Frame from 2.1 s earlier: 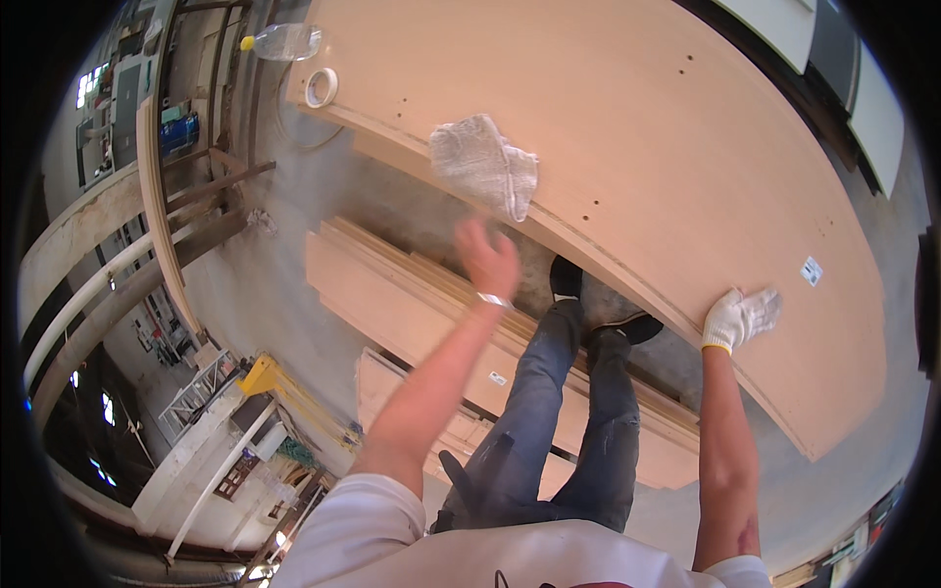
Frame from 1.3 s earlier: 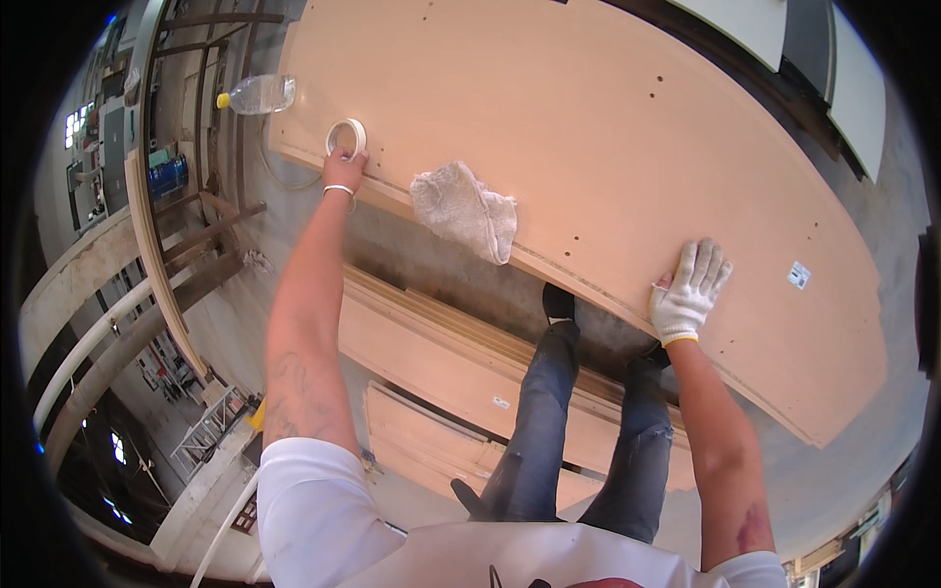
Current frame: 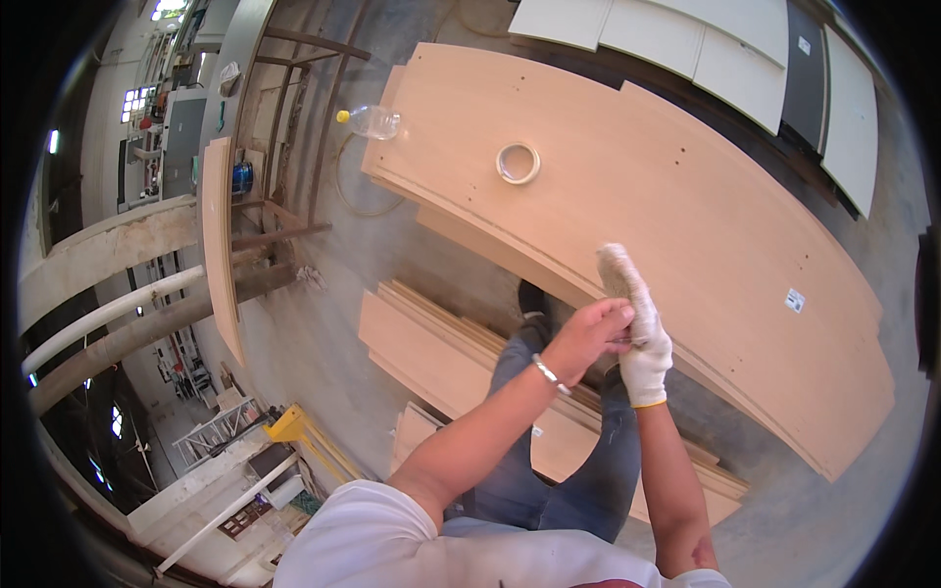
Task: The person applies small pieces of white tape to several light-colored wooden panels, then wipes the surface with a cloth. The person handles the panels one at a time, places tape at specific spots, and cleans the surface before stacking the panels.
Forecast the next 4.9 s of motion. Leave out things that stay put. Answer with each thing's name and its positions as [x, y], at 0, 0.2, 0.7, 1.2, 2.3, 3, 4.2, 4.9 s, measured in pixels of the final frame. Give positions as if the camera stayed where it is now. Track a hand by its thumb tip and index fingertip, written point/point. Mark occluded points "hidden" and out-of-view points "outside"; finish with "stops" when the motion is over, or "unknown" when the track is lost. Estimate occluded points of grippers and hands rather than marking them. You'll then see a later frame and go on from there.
off-white cloth rag: [619, 279] [594, 297] [515, 158] [576, 145] [743, 258] [810, 228] [436, 47] [397, 136]
clear plastic bottle with yellow cap: [372, 122] [372, 122] [387, 116] [469, 88] [681, 231] [665, 260] stops
left hand: [615, 310]/[623, 306] [472, 227]/[468, 219] [401, 125]/[389, 115] [488, 104]/[498, 96] [664, 236]/[673, 227] [623, 271]/[633, 229] [475, 214]/[446, 180] [486, 205]/[468, 183]
right hand: [623, 327]/[639, 292] [619, 299]/[622, 275] [527, 178]/[538, 163] [599, 152]/[592, 146] [754, 278]/[734, 254] [792, 236]/[800, 207] [440, 63]/[434, 46] [409, 154]/[400, 148]

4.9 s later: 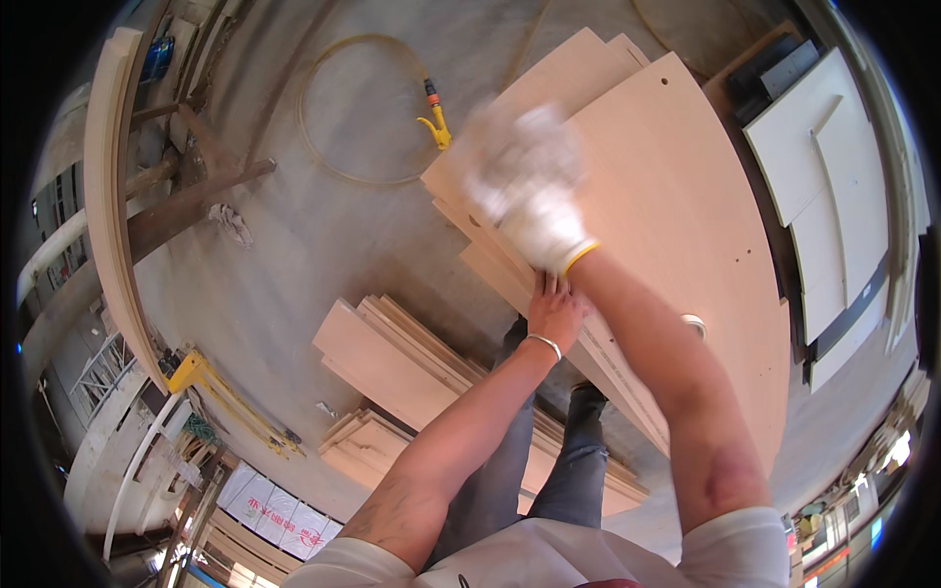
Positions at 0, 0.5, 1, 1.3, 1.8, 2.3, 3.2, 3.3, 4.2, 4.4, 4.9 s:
off-white cloth rag: [518, 150] [482, 183] [497, 148] [509, 157] [590, 110] [563, 128] [564, 254] [557, 282] [563, 323] [490, 266] [590, 358]
left hand: [590, 307]/[573, 260] [581, 294]/[572, 256] [585, 305]/[582, 279] [584, 307]/[580, 285] [597, 307]/[585, 263] [595, 309]/[589, 273] [595, 329]/[599, 309] [598, 362]/[602, 348] [505, 367]/[511, 347] [431, 274]/[430, 253] [536, 234]/[547, 197]
right hand: [523, 191]/[502, 162] [495, 244]/[470, 217] [505, 215]/[488, 185] [513, 224]/[497, 194] [561, 161]/[545, 122] [552, 175]/[532, 141] [571, 310]/[551, 275] [571, 333]/[550, 301] [567, 364]/[553, 339] [514, 296]/[511, 262] [580, 395]/[593, 373]

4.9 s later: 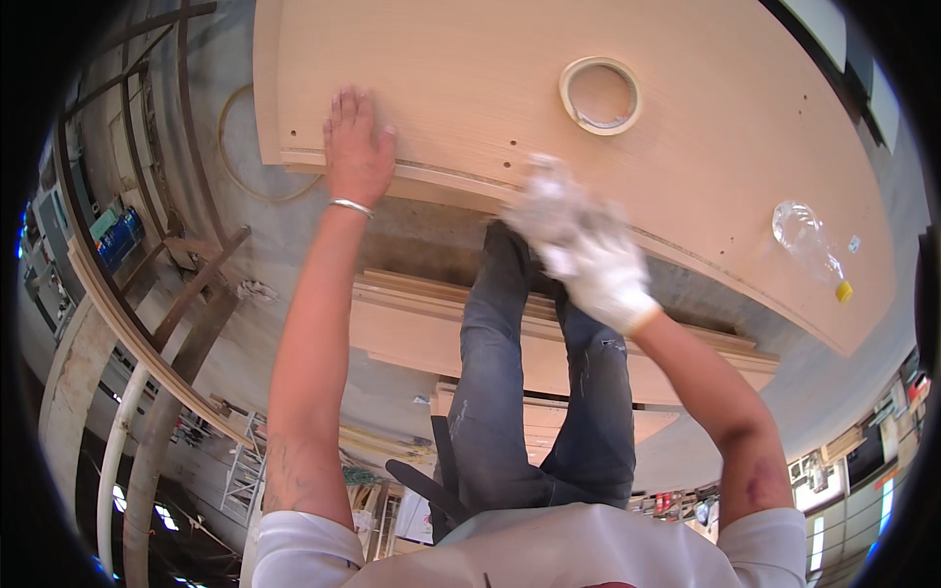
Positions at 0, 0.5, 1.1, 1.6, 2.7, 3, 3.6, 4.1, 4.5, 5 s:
off-white cloth rag: [553, 209] [694, 275] [737, 265] [797, 313] [773, 285] [808, 310] [841, 341] [843, 340] [871, 295] [887, 267]
left hand: [380, 125]/[360, 90] [366, 123]/[341, 92] [487, 209]/[520, 180] [648, 162]/[668, 126] [634, 188]/[648, 125] [644, 208]/[655, 152] [850, 250]/[863, 230] [845, 255]/[863, 238] [839, 261]/[857, 241] [837, 262]/[855, 242]
right hand: [572, 260]/[565, 224] [663, 287]/[693, 255] [674, 250]/[682, 240] [772, 300]/[792, 296] [778, 287]/[780, 262] [793, 311]/[805, 294] [834, 330]/[841, 331] [837, 337]/[843, 332] [867, 287]/[872, 282] [888, 261]/[888, 253]

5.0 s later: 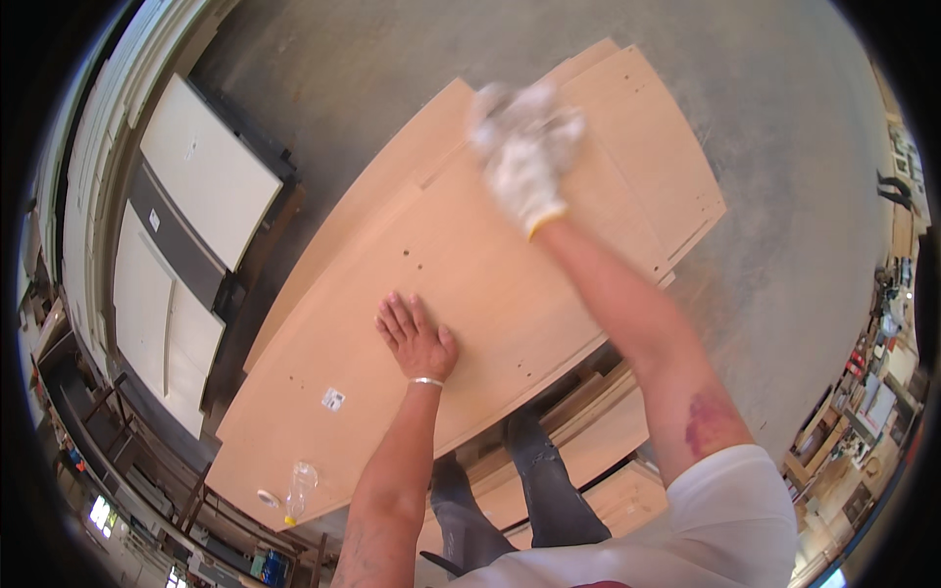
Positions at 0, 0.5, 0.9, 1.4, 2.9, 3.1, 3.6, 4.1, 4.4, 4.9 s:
off-white cloth rag: [525, 123] [552, 102] [541, 105] [394, 211] [402, 190] [323, 296] [245, 402] [273, 351] [230, 431] [309, 411]
left hand: [441, 327]/[409, 292] [430, 319]/[402, 289] [434, 322]/[404, 290] [448, 324]/[415, 291] [471, 305]/[437, 269] [472, 320]/[459, 283] [409, 474]/[390, 455] [375, 490]/[357, 480] [370, 492]/[353, 481] [336, 486]/[319, 484]
right hand: [498, 136]/[494, 119] [519, 122]/[526, 94] [503, 154]/[507, 119] [417, 229]/[391, 216] [435, 212]/[418, 184] [350, 304]/[331, 286] [268, 401]/[244, 398] [294, 346]/[265, 343] [250, 435]/[240, 437] [352, 422]/[329, 410]

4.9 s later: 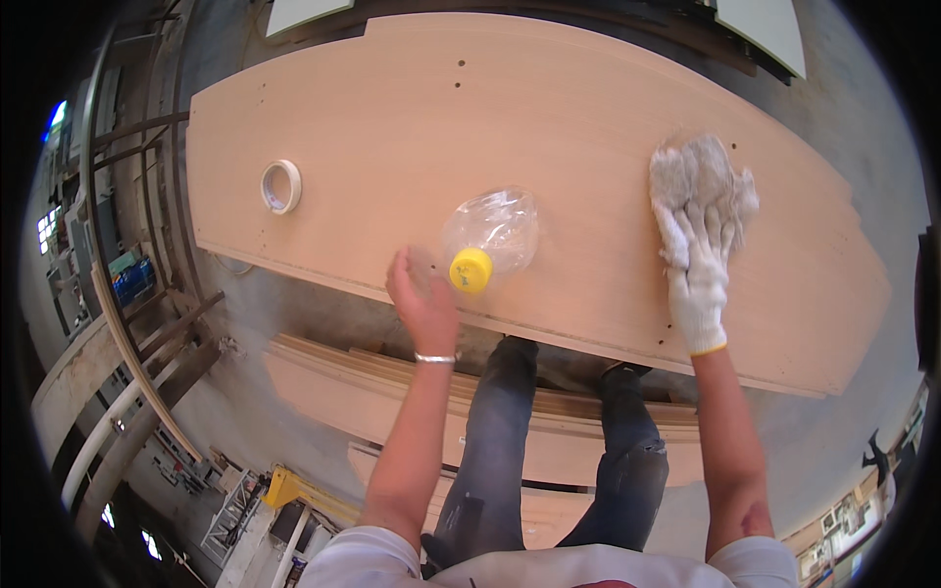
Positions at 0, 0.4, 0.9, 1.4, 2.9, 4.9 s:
roll of white tape: [281, 187] [275, 184] [293, 193] [373, 232] [399, 201] [704, 426]
off-white cloth rag: [701, 185] [628, 166] [622, 186] [586, 60] [349, 381] [670, 298]
left hand: [434, 275]/[402, 247] [297, 200]/[272, 188] [307, 195]/[297, 202] [403, 232]/[384, 236] [420, 214]/[406, 210] outside
right hand: [674, 249]/[675, 207] [618, 239]/[603, 187] [656, 273]/[637, 241] [602, 104]/[595, 67] [355, 389]/[343, 377] [702, 421]/[706, 408]

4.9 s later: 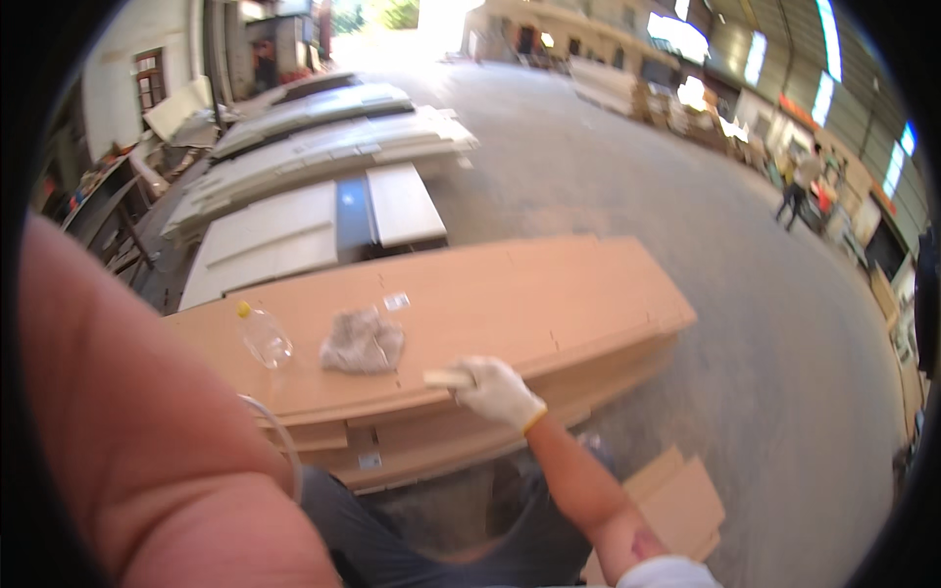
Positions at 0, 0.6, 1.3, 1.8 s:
roll of white tape: [448, 379] [473, 372] [503, 359] [486, 370]
right hand: [456, 387]/[447, 377] [483, 369]/[473, 359] [504, 379]/[502, 356] [491, 406]/[476, 386]

